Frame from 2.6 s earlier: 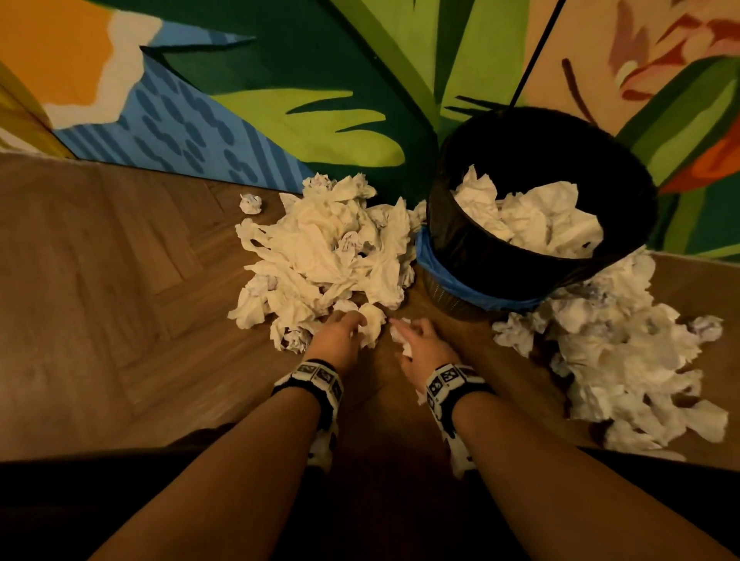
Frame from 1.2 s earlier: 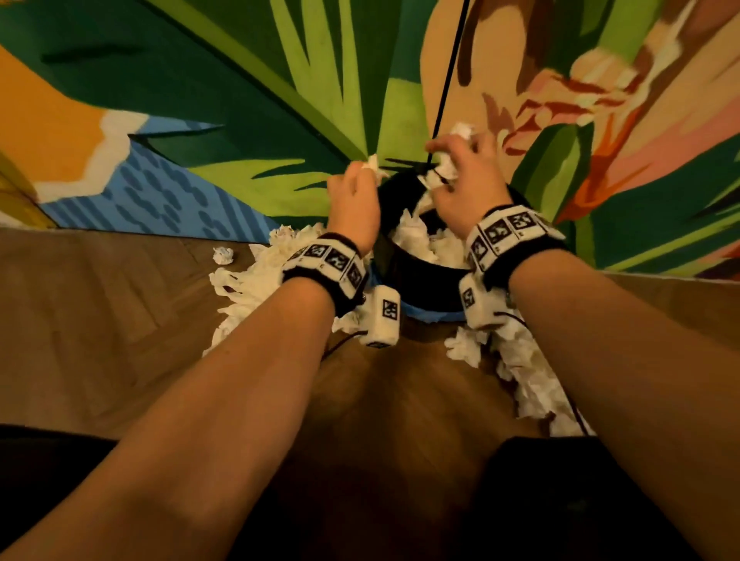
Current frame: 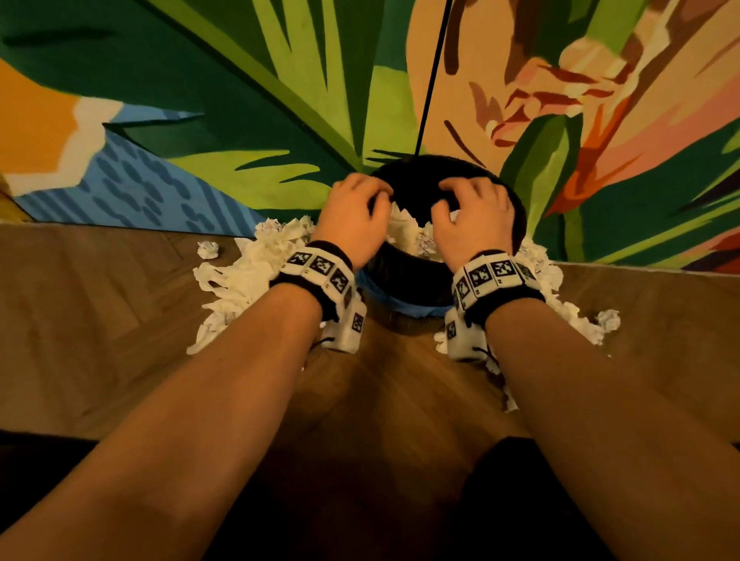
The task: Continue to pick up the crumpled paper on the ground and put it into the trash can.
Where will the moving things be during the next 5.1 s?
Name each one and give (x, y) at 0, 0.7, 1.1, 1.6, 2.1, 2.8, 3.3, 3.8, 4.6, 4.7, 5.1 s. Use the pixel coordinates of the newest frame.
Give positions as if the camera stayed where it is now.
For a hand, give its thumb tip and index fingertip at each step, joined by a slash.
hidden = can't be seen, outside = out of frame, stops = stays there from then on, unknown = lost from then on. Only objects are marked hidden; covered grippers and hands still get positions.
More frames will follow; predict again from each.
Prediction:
crumpled paper ball with writing: (252, 365) (252, 365) (252, 365) (276, 366) (270, 364) (269, 357) (286, 337) (308, 181) hidden hidden hidden
small crumpled paper ball: hidden (297, 339) (297, 339) hidden hidden (303, 352) (320, 351) (362, 176) hidden hidden hidden
left hand: (381, 192)/(390, 191) (278, 323)/(283, 321) (293, 374)/(289, 366) (284, 389)/(285, 383) (280, 363)/(258, 365) (275, 368)/(270, 346) (296, 345)/(299, 340) (325, 171)/(322, 179) (431, 235)/(407, 251) (433, 224)/(401, 248) (437, 217)/(404, 249)
right hand: (443, 199)/(444, 183) (306, 288)/(298, 287) (316, 353)/(306, 335) (313, 365)/(311, 356) (344, 386)/(336, 389) (298, 354)/(287, 343) (299, 328)/(298, 328) (329, 185)/(333, 175) (466, 233)/(470, 247) (467, 233)/(479, 261) (469, 232)/(469, 262)

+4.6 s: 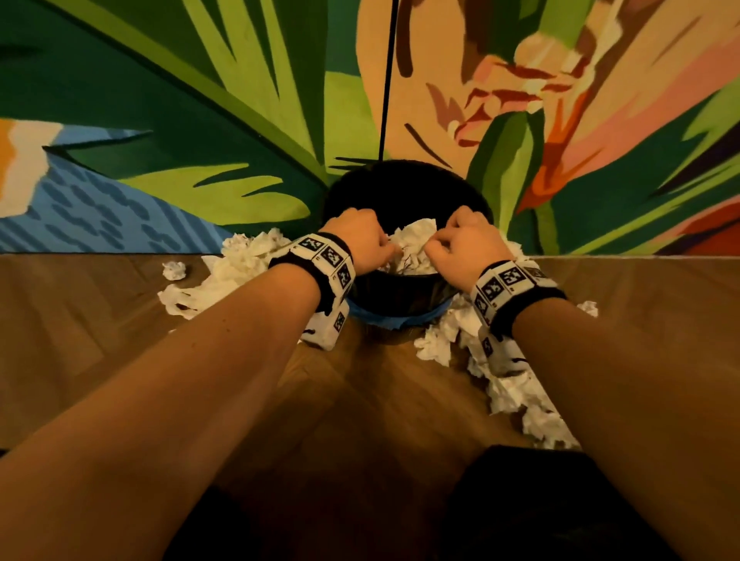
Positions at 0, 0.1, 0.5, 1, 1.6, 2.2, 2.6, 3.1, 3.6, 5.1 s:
crumpled paper wad: hidden hidden hidden hidden hidden hidden hidden hidden (285, 351) (363, 218)
left hand: (396, 244)/(373, 263) (397, 233)/(366, 261) (399, 226)/(369, 261) (300, 173)/(323, 189) (238, 295)/(247, 293) (248, 323)/(254, 314) (196, 277)/(197, 278) (198, 305)/(215, 298) (273, 355)/(281, 330) (393, 242)/(396, 236)
right hand: (431, 241)/(437, 253) (432, 240)/(447, 267) (434, 239)/(437, 269) (392, 193)/(387, 204) (287, 315)/(277, 303) (301, 332)/(292, 329) (300, 289)/(306, 298) (295, 298)/(308, 312) (326, 371)/(298, 358) (434, 233)/(431, 247)

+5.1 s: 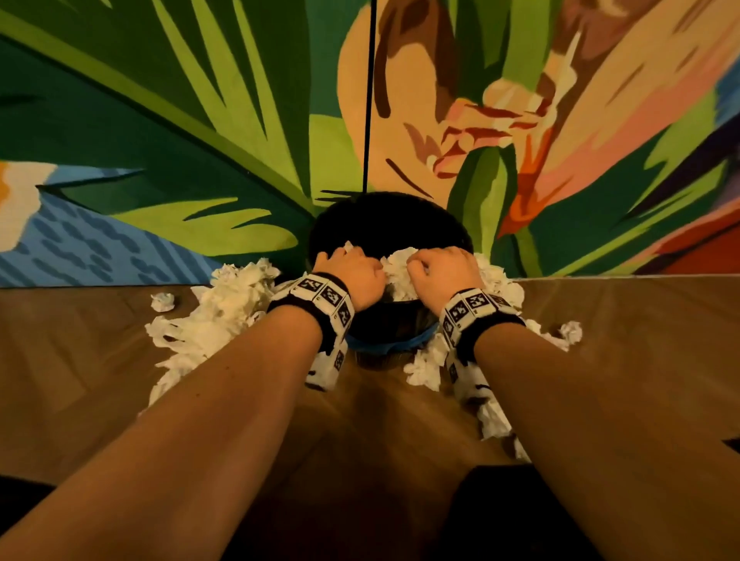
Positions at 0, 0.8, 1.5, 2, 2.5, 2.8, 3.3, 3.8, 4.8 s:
twisted white tissue: hidden hidden hidden (278, 354) (298, 361) (302, 370) (307, 388) (319, 403) (312, 356)
crumpled white tissue: hidden hidden hidden hidden hidden (234, 407) (230, 392) (256, 421) (221, 318)
left hand: (377, 270)/(381, 263) (353, 229)/(354, 263) (228, 365)/(230, 364) (246, 384)/(244, 385) (203, 362)/(207, 358) (212, 366)/(208, 366) (223, 392)/(220, 396) (254, 427)/(249, 412) (225, 317)/(228, 317)
right hand: (416, 260)/(415, 273) (399, 248)/(404, 260) (282, 344)/(276, 345) (296, 382)/(285, 369) (293, 359)/(296, 353) (300, 332)/(305, 348) (318, 375)/(304, 365) (313, 422)/(308, 423) (288, 358)/(287, 346)

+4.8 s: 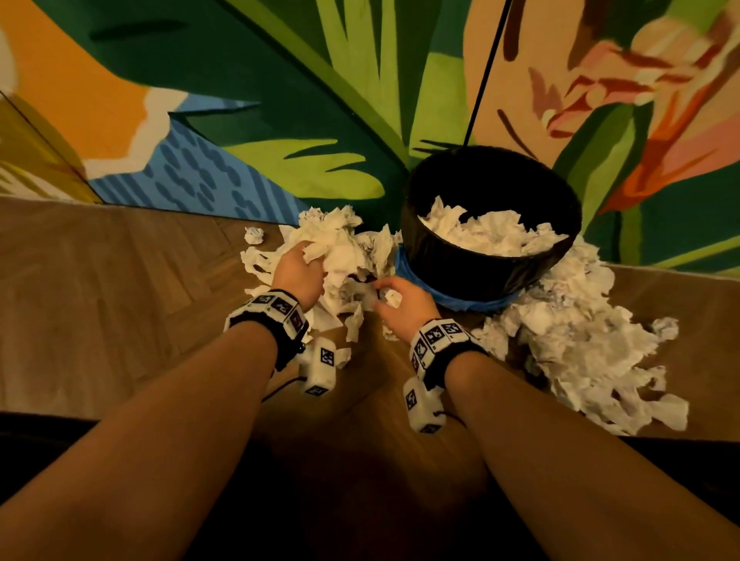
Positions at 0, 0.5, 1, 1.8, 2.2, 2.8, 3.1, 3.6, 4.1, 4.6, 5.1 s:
twisted white tissue: (392, 301) (400, 195) (481, 132) hidden hidden hidden hidden hidden hidden hidden hidden
crumpled white tissue: (317, 251) (354, 162) (445, 125) hidden hidden hidden hidden hidden hidden hidden hidden
bunch of white paper scraps: hidden (333, 358) (333, 358) (333, 358) (333, 358) (333, 358) (333, 358) (335, 360) (326, 347) (318, 334) (309, 321)
white tissue strip: hidden hidden hidden hidden hidden (351, 325) (351, 325) (351, 325) (346, 330) (361, 341) (356, 330)
left hand: (321, 250)/(322, 252) (353, 171)/(373, 144) (449, 126)/(452, 138) (457, 224)/(459, 225) (472, 222)/(442, 240) (441, 177)/(445, 190) (346, 216)/(353, 224) (335, 360)/(332, 343) (317, 353)/(316, 353) (293, 337)/(294, 310) (315, 315)/(309, 320)
right hand: (371, 298)/(372, 287) (366, 194)/(370, 200) (453, 150)/(452, 136) (507, 236)/(501, 238) (489, 225)/(500, 248) (499, 201)/(492, 202) (407, 190)/(398, 197) (366, 327)/(356, 318) (348, 343)/(340, 323) (373, 329)/(369, 335) (349, 318)/(348, 321)

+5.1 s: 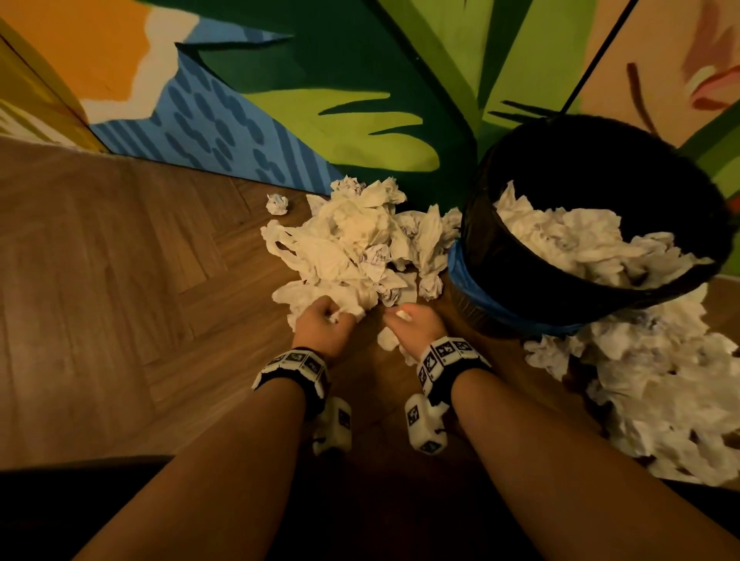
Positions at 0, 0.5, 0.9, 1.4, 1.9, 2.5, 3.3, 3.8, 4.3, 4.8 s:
bunch of white paper scraps: (338, 315) (301, 303) (334, 341) (431, 179) (543, 203) hidden hidden hidden hidden hidden
white tissue strip: (393, 333) (416, 327) (420, 330) (490, 175) (641, 248) hidden hidden hidden hidden hidden
handful of crumpled white paper: hidden hidden hidden hidden hidden hidden hidden hidden (390, 286) (406, 309)
left hand: (347, 313)/(340, 320) (312, 323)/(318, 299) (341, 347)/(335, 334) (460, 175)/(456, 179) (539, 209)/(569, 178) (582, 231)/(529, 261) (390, 138)/(417, 159) (335, 293)/(331, 291) (351, 328)/(345, 310) (340, 317)/(335, 314)
right hand: (386, 319)/(384, 322) (412, 312)/(416, 300) (413, 340)/(394, 324) (501, 181)/(467, 166) (635, 252)/(628, 240) (624, 257)/(631, 304) (472, 171)/(453, 170) (399, 295)/(393, 296) (385, 295)/(385, 294) (416, 299)/(411, 307)

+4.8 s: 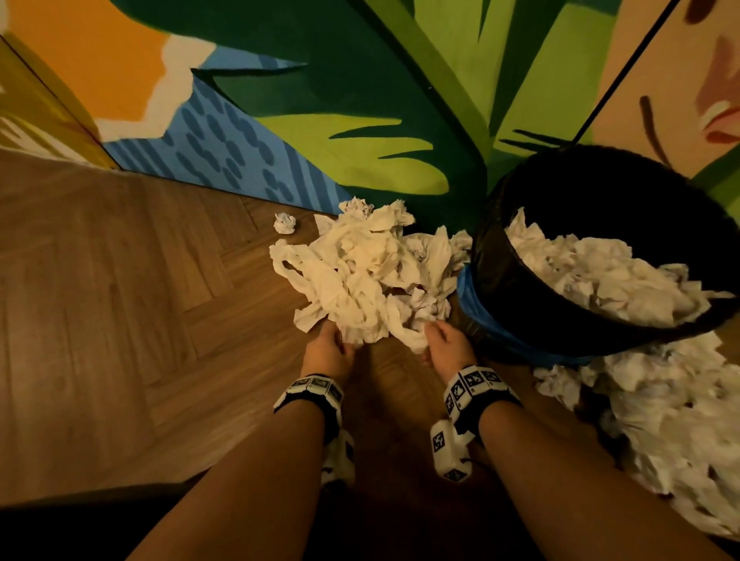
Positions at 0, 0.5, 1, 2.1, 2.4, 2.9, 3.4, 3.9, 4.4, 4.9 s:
crumpled paper wad: (345, 339) (344, 350) hidden (341, 334) (363, 291) (572, 182) hidden hidden hidden hidden
handful of crumpled white paper: (413, 333) (436, 354) (424, 349) (411, 331) (426, 298) (674, 190) (618, 258) hidden hidden hidden
left hand: (346, 340)/(341, 337) (341, 352)/(344, 332) (366, 336)/(368, 311) (350, 342)/(352, 325) (371, 290)/(373, 286) (553, 188)/(553, 184) (624, 264)/(557, 299) (608, 291)/(543, 308) (536, 209)/(558, 199) (373, 294)/(383, 293)
right hand: (423, 323)/(418, 331) (430, 341)/(433, 335) (429, 356)/(419, 317) (401, 329)/(411, 317) (405, 312)/(410, 296) (638, 189)/(650, 189) (609, 259)/(611, 260) (635, 286)/(616, 290) (658, 199)/(639, 216) (426, 275)/(427, 285)

